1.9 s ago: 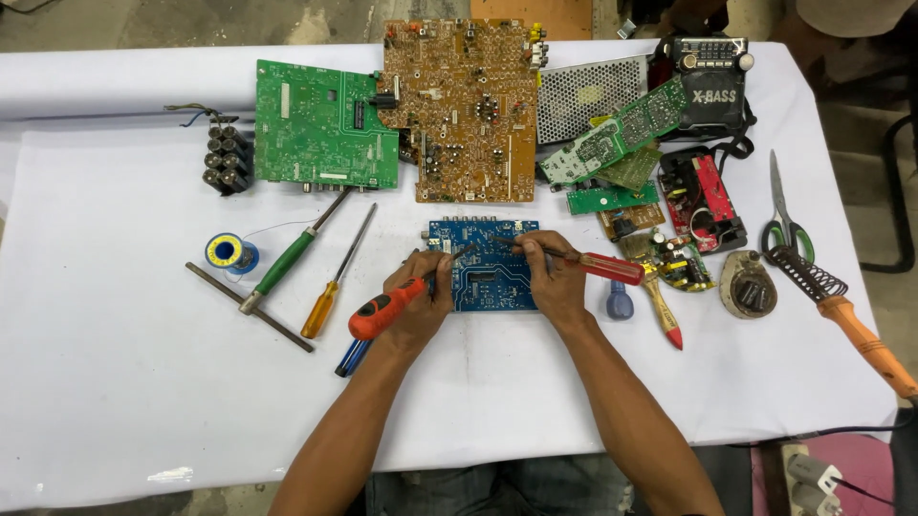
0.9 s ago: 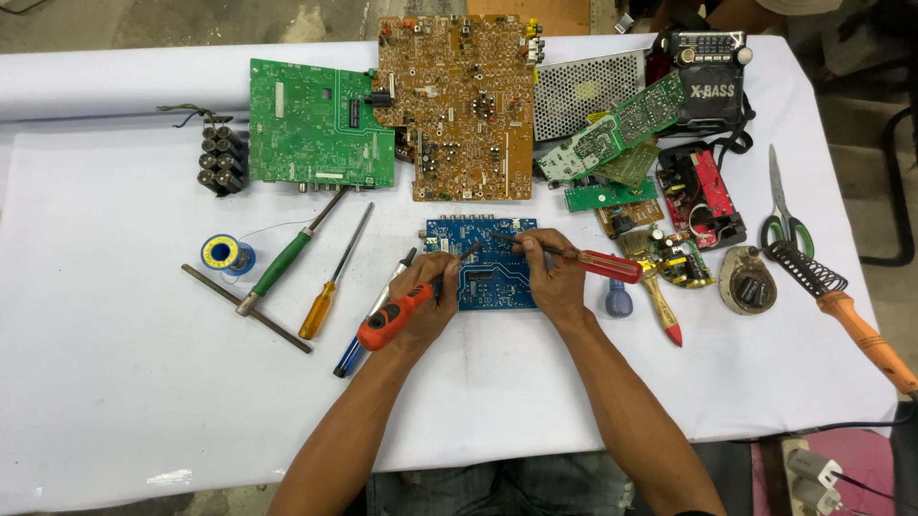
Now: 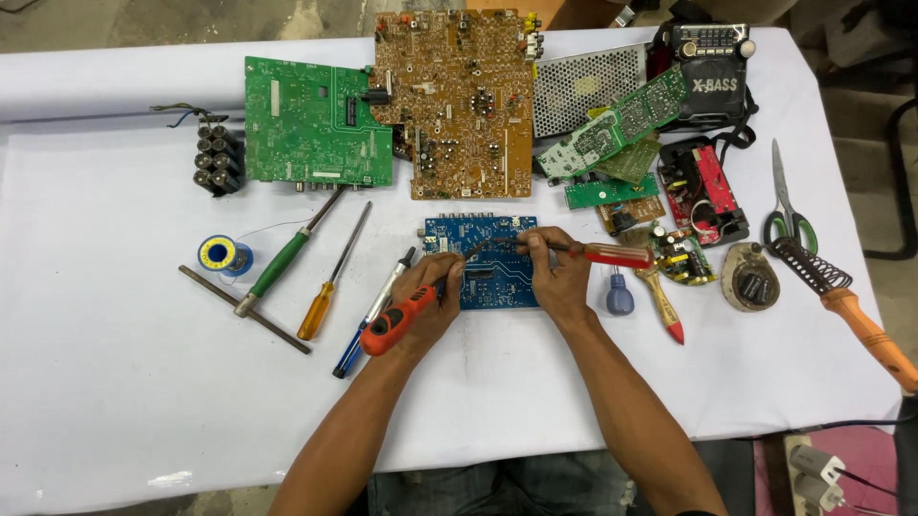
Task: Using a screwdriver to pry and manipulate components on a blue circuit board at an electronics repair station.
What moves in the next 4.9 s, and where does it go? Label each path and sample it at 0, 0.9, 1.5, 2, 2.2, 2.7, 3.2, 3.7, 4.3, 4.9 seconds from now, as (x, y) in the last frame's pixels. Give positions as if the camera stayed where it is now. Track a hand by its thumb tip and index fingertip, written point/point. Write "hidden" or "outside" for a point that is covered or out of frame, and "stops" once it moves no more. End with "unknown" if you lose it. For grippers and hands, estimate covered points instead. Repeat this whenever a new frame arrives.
orange and black handled screwdriver: (416, 304) (418, 307) (434, 311) (433, 309) (435, 311) (433, 313) (413, 306) (399, 298) (399, 298) (392, 293)
translucent red handled screwdriver: (591, 252) (612, 236) (610, 236) (611, 238) (607, 232) (610, 241) (592, 250) (579, 255) (589, 247) (574, 262)
left hand: (461, 262)/(462, 265) (467, 266)/(472, 266) (483, 275)/(487, 274) (485, 275)/(488, 274) (485, 275)/(488, 274) (487, 280)/(488, 280) (459, 264)/(460, 267) (445, 259)/(446, 267) (440, 255)/(443, 262) (441, 261)/(441, 272)
right hand: (532, 233)/(520, 242) (560, 226)/(540, 238) (554, 229)/(537, 242) (557, 226)/(539, 239) (558, 227)/(539, 243) (556, 228)/(538, 243) (533, 232)/(520, 241) (517, 241)/(509, 251) (527, 230)/(514, 238) (510, 248)/(504, 253)

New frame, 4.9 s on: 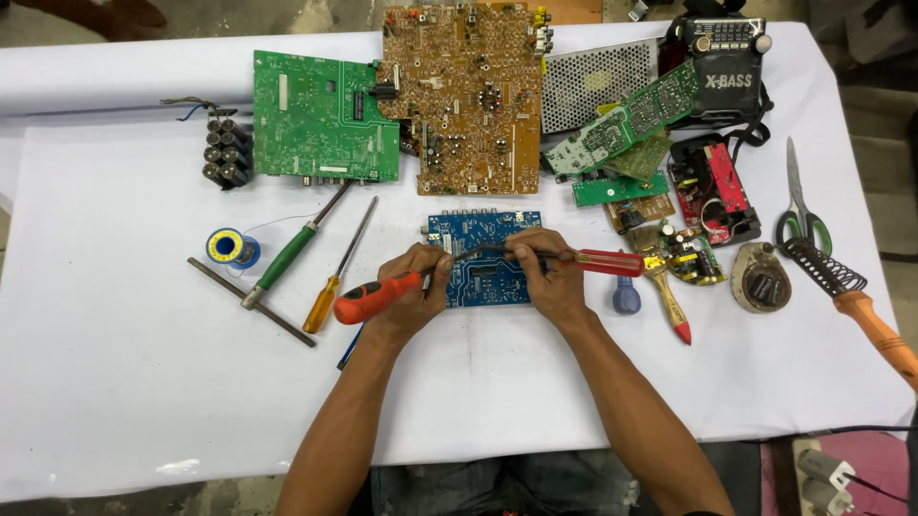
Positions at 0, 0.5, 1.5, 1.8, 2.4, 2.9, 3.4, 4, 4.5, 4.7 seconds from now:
orange and black handled screwdriver: (397, 288) (389, 272) (394, 285) (390, 281) (401, 291) (403, 292) (413, 296) (420, 296) stops
left hand: (447, 256)/(446, 267) (439, 252)/(439, 260) (442, 249)/(443, 253) (442, 253)/(442, 257) (450, 254)/(452, 256) (452, 253)/(453, 254) (458, 253)/(460, 252) (465, 253)/(468, 253) stops
right hand: (516, 245)/(510, 249) (511, 245)/(507, 249) (513, 243)/(509, 249) (520, 237)/(513, 242) (521, 234)/(516, 238) (525, 235)/(518, 240) (529, 229)/(522, 233) (536, 224)/(528, 226) stops

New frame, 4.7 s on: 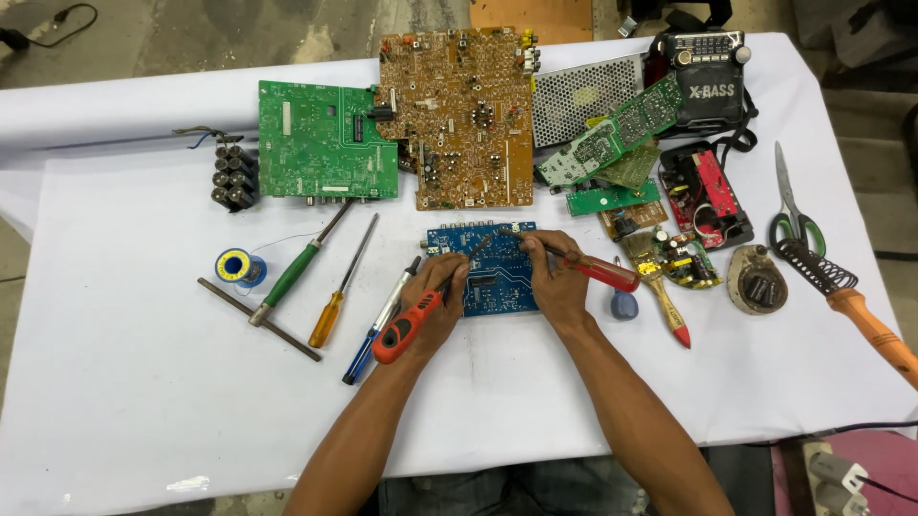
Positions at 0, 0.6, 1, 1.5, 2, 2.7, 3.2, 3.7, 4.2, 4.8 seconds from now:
translucent red handled screwdriver: (582, 264) (587, 264) (590, 265) (600, 249) (605, 247) (606, 244) (606, 248) (607, 244) (608, 249) (606, 242)
left hand: (466, 266)/(467, 264) (467, 267)/(471, 265) (473, 268)/(476, 267) (475, 272)/(478, 270) stops
right hand: (530, 236)/(524, 238) (537, 235)/(525, 239) (539, 235)/(527, 240) (550, 233)/(533, 245) (558, 231)/(541, 245) (558, 232)/(536, 246) (558, 229)/(540, 239) (557, 230)/(539, 243) (559, 229)/(544, 237) (554, 230)/(536, 243)

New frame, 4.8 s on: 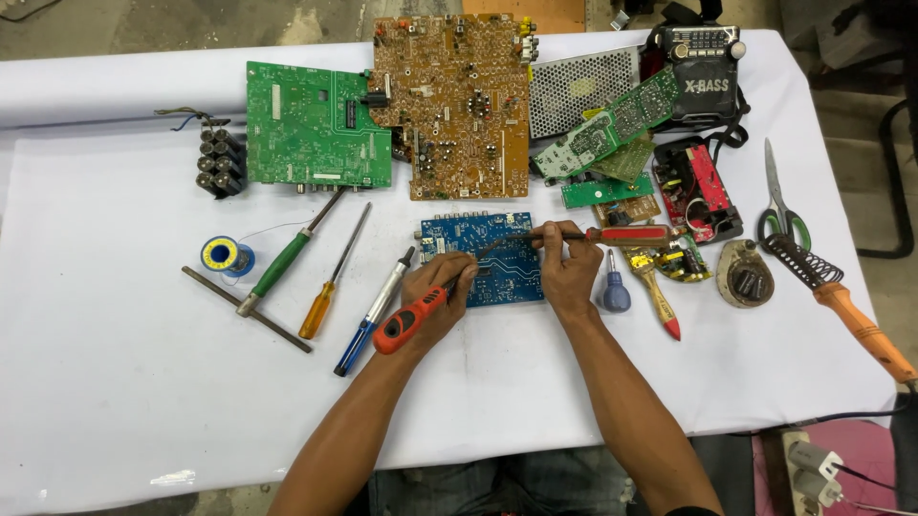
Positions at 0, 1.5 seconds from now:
orange and black handled screwdriver: (429, 302) (390, 282)
translucent red handled screwdriver: (601, 235) (584, 259)
left hand: (475, 265)/(476, 266) (436, 254)/(437, 265)
right hand: (550, 222)/(531, 236) (522, 242)/(509, 250)

